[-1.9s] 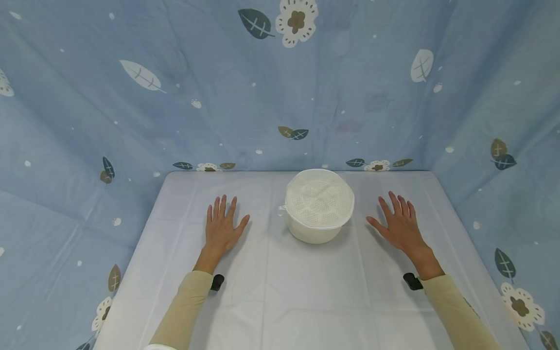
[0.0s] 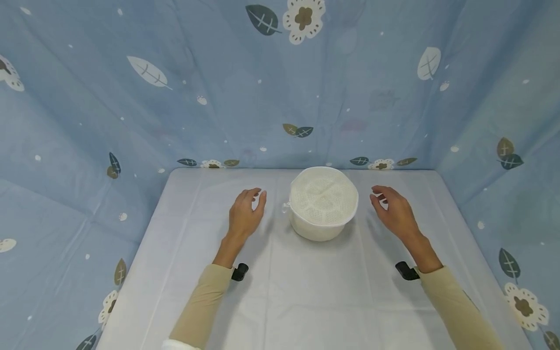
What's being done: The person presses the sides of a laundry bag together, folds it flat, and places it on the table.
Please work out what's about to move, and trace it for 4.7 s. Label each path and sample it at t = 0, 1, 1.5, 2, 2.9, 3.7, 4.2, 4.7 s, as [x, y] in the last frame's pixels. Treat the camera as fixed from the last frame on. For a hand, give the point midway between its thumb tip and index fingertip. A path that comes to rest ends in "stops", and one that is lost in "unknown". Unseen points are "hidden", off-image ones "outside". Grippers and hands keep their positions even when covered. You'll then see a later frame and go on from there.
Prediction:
white round mesh laundry bag: [323, 201] [323, 201] [323, 201] [323, 205] [320, 219] [319, 228] [318, 231] [314, 233]
left hand: [261, 193] [287, 192] [291, 195] [291, 199] [285, 214] [284, 223] [284, 227] [281, 232]
right hand: [372, 195] [358, 189] [352, 193] [352, 195] [349, 209] [348, 218] [345, 222] [341, 226]

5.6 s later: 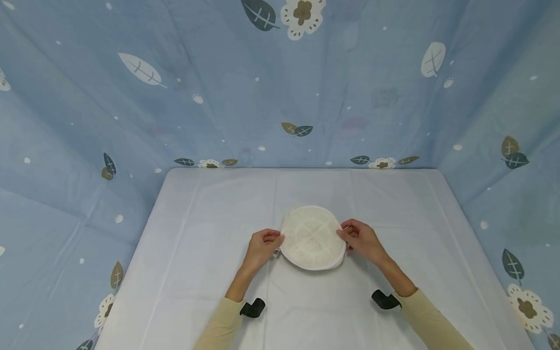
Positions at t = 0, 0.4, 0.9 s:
left hand: [281, 238] [282, 234] [295, 242]
right hand: [338, 233] [336, 230] [327, 239]

